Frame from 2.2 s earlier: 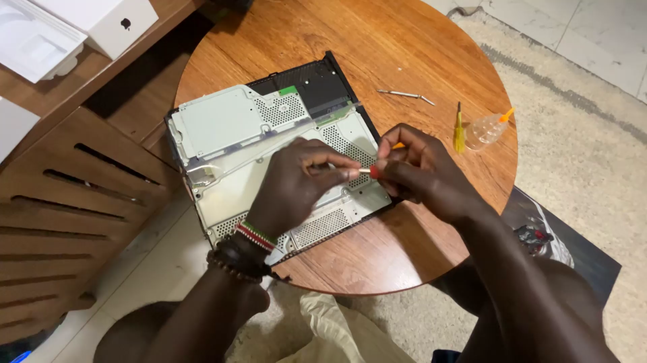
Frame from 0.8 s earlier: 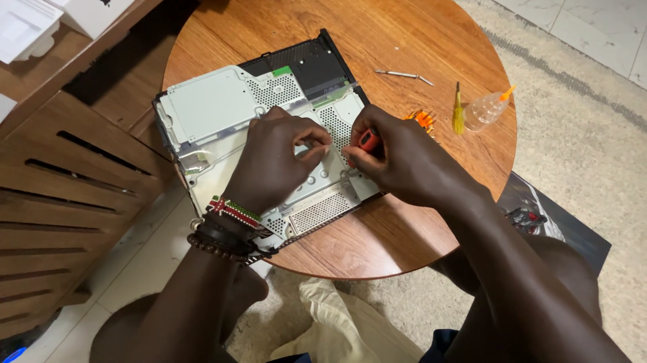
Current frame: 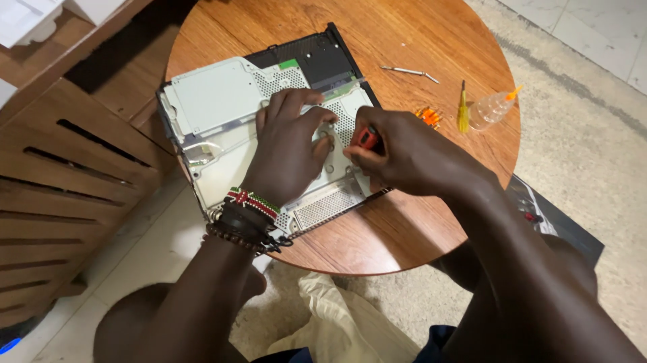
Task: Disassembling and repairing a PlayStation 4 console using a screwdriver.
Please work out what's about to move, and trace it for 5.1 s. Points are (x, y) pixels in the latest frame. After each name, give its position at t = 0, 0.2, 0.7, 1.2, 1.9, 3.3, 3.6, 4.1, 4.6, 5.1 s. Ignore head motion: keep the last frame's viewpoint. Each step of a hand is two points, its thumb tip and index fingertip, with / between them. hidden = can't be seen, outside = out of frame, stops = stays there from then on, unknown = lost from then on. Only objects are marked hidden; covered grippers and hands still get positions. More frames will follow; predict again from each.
red-handled screwdriver: (366, 138) (377, 139) (367, 148) (367, 150) (374, 148) (449, 159) (440, 156) (439, 151) (447, 146) (449, 146)
orange bit holder: (429, 118) (429, 118) (429, 118) (429, 118) (429, 118) (429, 118) (426, 132) stops
left hand: (329, 144)/(330, 123) (330, 140)/(332, 122) (330, 140)/(334, 123) (330, 142)/(333, 124) (331, 145)/(335, 129) (422, 164)/(406, 116) (410, 161)/(411, 116) (401, 155)/(417, 120) (403, 155)/(416, 117) (406, 155)/(420, 110)
right hand: (349, 154)/(367, 154) (351, 152)/(374, 159) (352, 156)/(382, 176) (356, 167)/(363, 163) (363, 166)/(361, 163) (431, 164)/(433, 154) (423, 161)/(429, 155) (419, 155)/(424, 149) (423, 149)/(422, 139) (426, 147)/(424, 137)

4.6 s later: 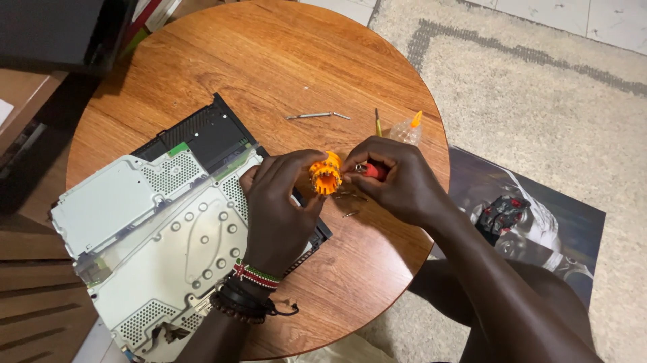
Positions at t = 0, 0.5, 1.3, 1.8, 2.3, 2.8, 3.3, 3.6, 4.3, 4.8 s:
red-handled screwdriver: (372, 170) (375, 170) (377, 170) (380, 169) (378, 157) (406, 142) (296, 192) (285, 170) (280, 184) (269, 177)
orange bit holder: (326, 174) (326, 174) (324, 173) (323, 173) (317, 167) (306, 134) stops
left hand: (325, 195)/(321, 158) (327, 196)/(321, 152) (315, 193)/(324, 161) (324, 194)/(320, 158) (316, 198)/(299, 152) (143, 193)/(134, 176) (148, 219)/(115, 188) (152, 251)/(101, 219) (150, 248)/(93, 216) (160, 261)/(97, 219)
right hand: (349, 180)/(345, 170) (352, 176)/(348, 167) (351, 177)/(349, 170) (354, 174)/(346, 161) (352, 172)/(355, 140) (387, 142)/(383, 118) (293, 189)/(266, 173) (267, 166)/(251, 161) (276, 182)/(261, 170) (264, 172)/(241, 160)

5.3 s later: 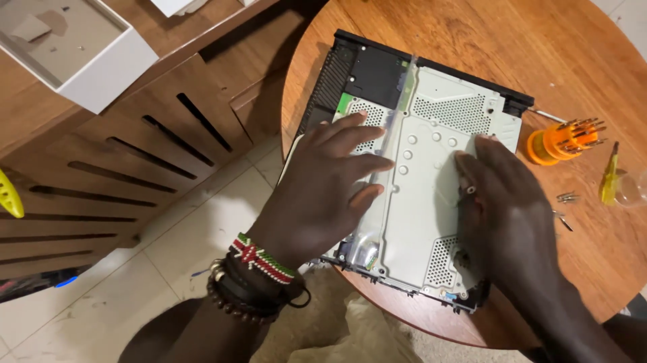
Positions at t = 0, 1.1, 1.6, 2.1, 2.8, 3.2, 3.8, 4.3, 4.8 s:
opened PlayStation 4 console: (402, 166) (379, 165) (384, 172) (388, 168) (432, 176) (446, 179) (440, 182) stops
red-handled screwdriver: (471, 192) (474, 181) (481, 182) (559, 199) outside (609, 268) (614, 288) (613, 277) (607, 269)
small metal screwdriver bit: (561, 244) (561, 244) (561, 244) (561, 244) (561, 244) (561, 244) (552, 259) (560, 255) (552, 245)
left hand: (381, 197)/(389, 171) (401, 286)/(421, 240) (420, 288)/(432, 238) (442, 280)/(446, 226) (495, 285)/(503, 222) (527, 267)/(554, 231) (536, 279)/(548, 267) (554, 261)/(557, 248) (555, 257)/(551, 244)
right hand: (472, 191)/(462, 160) (471, 173)/(444, 144) (471, 175)/(448, 151) (533, 178)/(512, 161) (619, 212)/(603, 197) (569, 265)/(562, 246) (561, 275)/(559, 265) (546, 267)/(546, 250) (549, 256)/(541, 240)

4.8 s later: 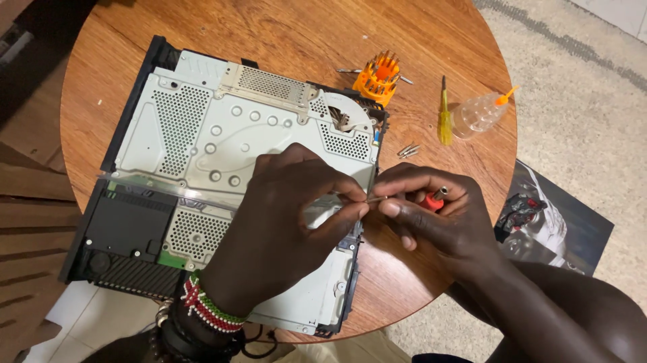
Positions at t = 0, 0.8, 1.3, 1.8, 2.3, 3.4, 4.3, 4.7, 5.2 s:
red-handled screwdriver: (435, 200) (430, 194) (441, 188) (439, 193) (410, 223) (398, 225) (397, 222) (400, 230) (432, 167)
small metal screwdriver bit: (375, 200) (375, 205) (383, 190) (381, 193) (354, 227) (349, 226) (349, 226) (365, 198) (384, 166)
left hand: (362, 216)/(354, 205) (359, 224)/(355, 215) (368, 211)/(364, 194) (363, 212)/(358, 200) (322, 191)/(324, 181) (307, 191)/(311, 182) (318, 208)/(313, 202) (319, 207)/(313, 199) (335, 212)/(336, 203)
right hand: (389, 206)/(381, 193) (394, 198)/(390, 195) (403, 191)/(396, 182) (399, 198)/(395, 185) (368, 227)/(359, 219) (362, 234)/(354, 216) (361, 234)/(351, 221) (361, 237)/(353, 224) (397, 174)/(392, 161)

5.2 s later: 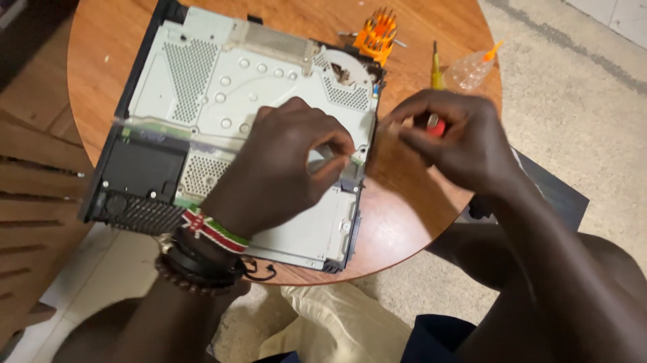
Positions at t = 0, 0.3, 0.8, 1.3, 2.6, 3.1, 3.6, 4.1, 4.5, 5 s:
red-handled screwdriver: (436, 126) (433, 93) (414, 97) (433, 76) (418, 85) (434, 134) (407, 144) (430, 146) (424, 157) (415, 168)
small metal screwdriver bit: (388, 127) (382, 98) (378, 78) (390, 65) hidden hidden hidden hidden hidden hidden
small metal screwdriver bit: (395, 132) (395, 132) (395, 132) (395, 132) (395, 132) (395, 132) (388, 138) (393, 142) (371, 167) (363, 178)
left hand: (342, 165)/(344, 155) (373, 119)/(368, 90) (377, 77)/(376, 64) (375, 81)/(375, 60) (370, 85)/(372, 68) (390, 130)/(395, 116) (374, 106)/(382, 92) (380, 166)/(380, 142) (363, 181)/(356, 168) (359, 187)/(352, 173)
right hand: (401, 134)/(396, 122) (400, 104)/(402, 97) (382, 97)/(385, 87) (400, 68)/(401, 62) (399, 74)/(401, 62) (406, 147)/(403, 135) (394, 150)/(393, 141) (403, 155)/(410, 142) (380, 171)/(372, 162) (375, 178)/(368, 171)

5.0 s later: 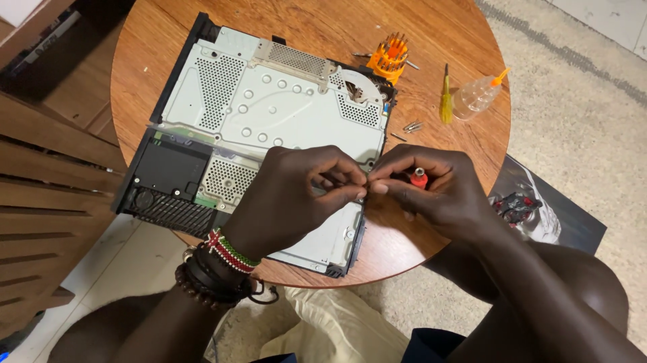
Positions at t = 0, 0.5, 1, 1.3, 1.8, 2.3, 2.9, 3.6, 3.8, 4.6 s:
red-handled screwdriver: (419, 178) (403, 184) (400, 189) (401, 188) (399, 186) (399, 182) (418, 164) (397, 179) (393, 179) (386, 175)
small metal screwdriver bit: (367, 185) (358, 188) (356, 194) (356, 195) (356, 192) (356, 189) (372, 167) (395, 165) (394, 163) (365, 176)
left hand: (364, 193)/(358, 180) (347, 179)/(346, 174) (346, 182)/(347, 172) (347, 179)/(348, 171) (348, 176)/(349, 168) (347, 176)/(350, 167) (368, 186)/(367, 166) (376, 164)/(380, 152) (373, 167)/(377, 157) (361, 197)/(372, 164)
right hand: (380, 186)/(374, 180) (369, 191)/(366, 190) (368, 198)/(365, 186) (371, 201)/(360, 189) (372, 200)/(355, 190) (373, 195)/(362, 181) (382, 171)/(383, 163) (383, 184)/(373, 175) (383, 187)/(374, 166) (393, 165)/(378, 168)

